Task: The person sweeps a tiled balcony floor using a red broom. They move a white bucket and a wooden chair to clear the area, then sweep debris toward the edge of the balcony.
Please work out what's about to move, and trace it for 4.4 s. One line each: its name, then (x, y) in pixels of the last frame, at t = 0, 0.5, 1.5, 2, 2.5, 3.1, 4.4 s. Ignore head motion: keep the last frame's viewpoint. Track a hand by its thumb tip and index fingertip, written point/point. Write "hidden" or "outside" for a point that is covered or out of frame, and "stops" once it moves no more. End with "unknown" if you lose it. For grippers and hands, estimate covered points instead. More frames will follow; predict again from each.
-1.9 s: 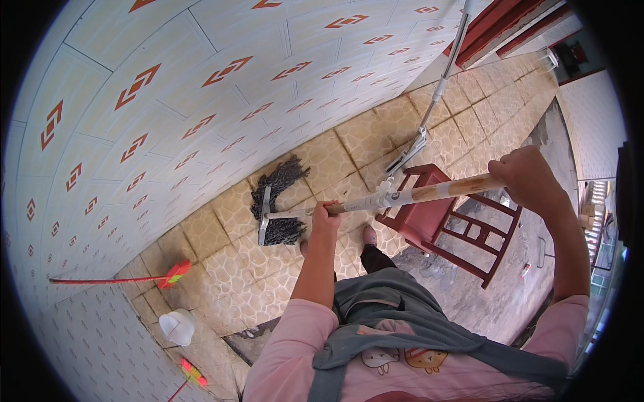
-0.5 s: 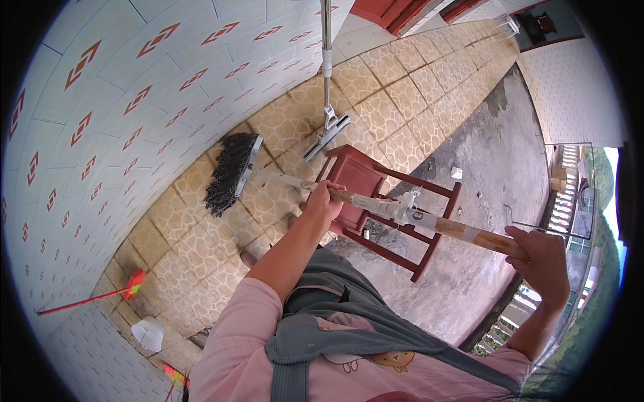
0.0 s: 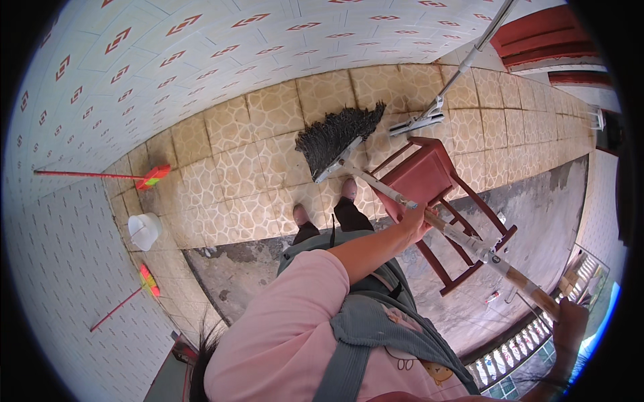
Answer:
gray string mop with wooden handle: (387, 191) (329, 222) (264, 233) (350, 196) (399, 177) (355, 198) (168, 272)
left hand: (427, 204)/(428, 208) (362, 218)/(362, 220) (278, 220)/(275, 223) (373, 188)/(376, 190) (439, 177)/(445, 182) (396, 197)/(399, 202) (222, 272)/(208, 266)
right hand: (560, 319)/(564, 313) (527, 301)/(528, 293) (413, 266)/(410, 258) (557, 253)/(557, 241) unknown

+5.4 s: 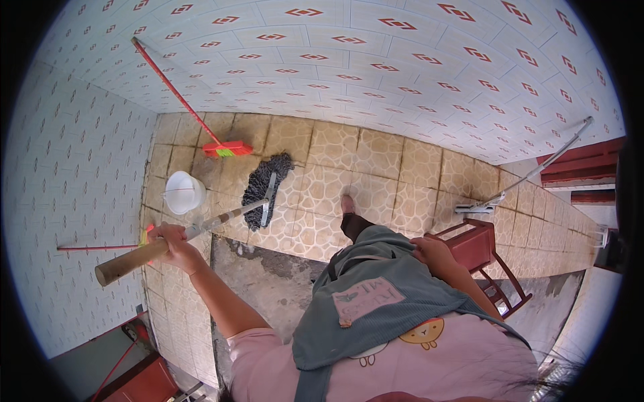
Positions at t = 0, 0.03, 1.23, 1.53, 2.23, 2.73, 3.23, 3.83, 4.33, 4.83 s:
gray string mop with wooden handle: (221, 218) (219, 216) (195, 165) (197, 161) (224, 70) (286, 51) (294, 70) stops
left hand: (165, 224)/(168, 234) (161, 224)/(165, 234) (166, 149)/(169, 151) (185, 147)/(183, 155) (195, 50)/(185, 60) (263, 48)/(252, 54) (288, 57)/(287, 57) (284, 139)/(284, 138) (282, 174)/(281, 172) (287, 191)/(281, 185)
right hand: (416, 252)/(412, 243) (412, 248)/(409, 239) (343, 207)/(346, 206) (343, 201)/(344, 202) (365, 214)/(366, 211) (367, 219)/(369, 216) (369, 219)/(369, 218) (370, 258)/(368, 256) (388, 313)/(388, 312) (467, 338)/(469, 341)

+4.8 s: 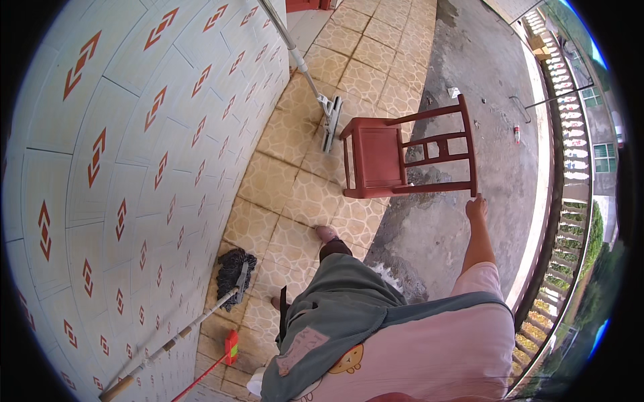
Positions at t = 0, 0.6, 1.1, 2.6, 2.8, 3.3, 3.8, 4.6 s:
red-brown wooden chair: (395, 157) (395, 153) (372, 154) (279, 334) (280, 337) (269, 332) (270, 316) (254, 326)
left hand: (269, 348)/(264, 347) (308, 367)/(303, 367) (349, 357)/(346, 357) (380, 331)/(380, 327) (400, 318)/(400, 314) (403, 318)/(404, 314) (390, 350)/(391, 346) (363, 352)/(364, 350)
right hand: (472, 202)/(477, 195) (472, 164)/(480, 168) (442, 133)/(435, 135) (293, 355)/(285, 348) (284, 364)/(278, 360) (254, 342)/(256, 339) (257, 295)/(261, 291) (269, 312)/(268, 300)

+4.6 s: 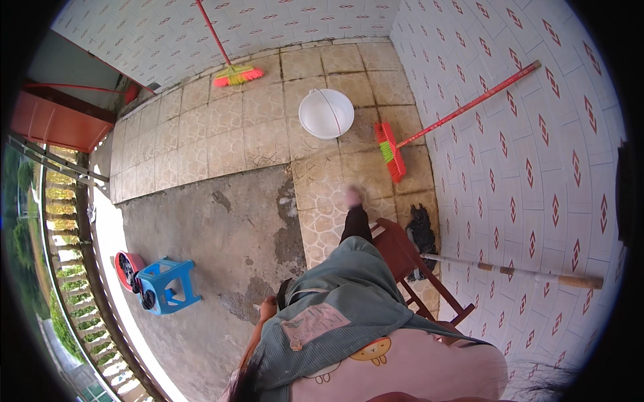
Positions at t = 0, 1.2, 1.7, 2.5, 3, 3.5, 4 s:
white plastic bucket: (326, 113) (328, 116) (326, 118) (321, 139) (324, 138) stops
left hand: (278, 300)/(276, 297) (324, 193)/(324, 192) (305, 174)/(306, 172) (299, 168)/(300, 166) (306, 170)/(308, 168) stops
right hand: (409, 315)/(411, 320) (338, 137)/(340, 136) (330, 140)/(329, 140) (331, 148)/(329, 148) (329, 149)/(327, 147) (329, 141)/(329, 139) (330, 139)/(331, 137)

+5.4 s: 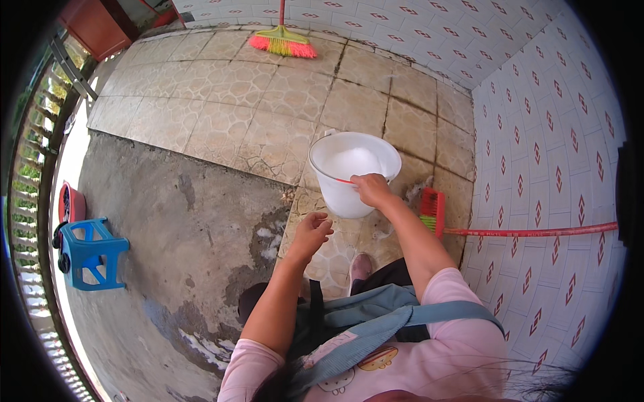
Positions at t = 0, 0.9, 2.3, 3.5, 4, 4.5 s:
white plastic bucket: (353, 173) (239, 197) (191, 273) stops
red broom with red and green bristles: (525, 232) (525, 232) (525, 232) (433, 312) (419, 288) (435, 328)
left hand: (330, 220)/(326, 216) (249, 228)/(255, 225) (208, 290)/(216, 289) outside/(523, 364) (489, 383)/(465, 382) unknown
right hand: (358, 187)/(357, 186) (262, 229)/(261, 228) (514, 244)/(522, 244) (426, 310)/(429, 306) (407, 244)/(412, 240) (411, 300)/(416, 295)

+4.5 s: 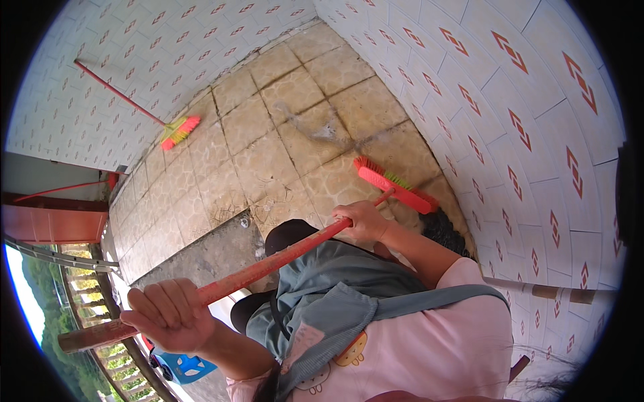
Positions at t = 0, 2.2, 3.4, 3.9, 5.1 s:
red broom with red and green bristles: (312, 241) (333, 190) (363, 196) (336, 191) (344, 207)
left hand: (121, 312)/(157, 322) (267, 250)/(275, 259) (290, 274)/(294, 277) (237, 245)/(249, 256) (216, 278)/(236, 285)
right hand: (340, 223)/(337, 217) (360, 147)/(359, 144) (386, 162)/(385, 159) (367, 162)/(367, 159) (372, 164)/(371, 163)

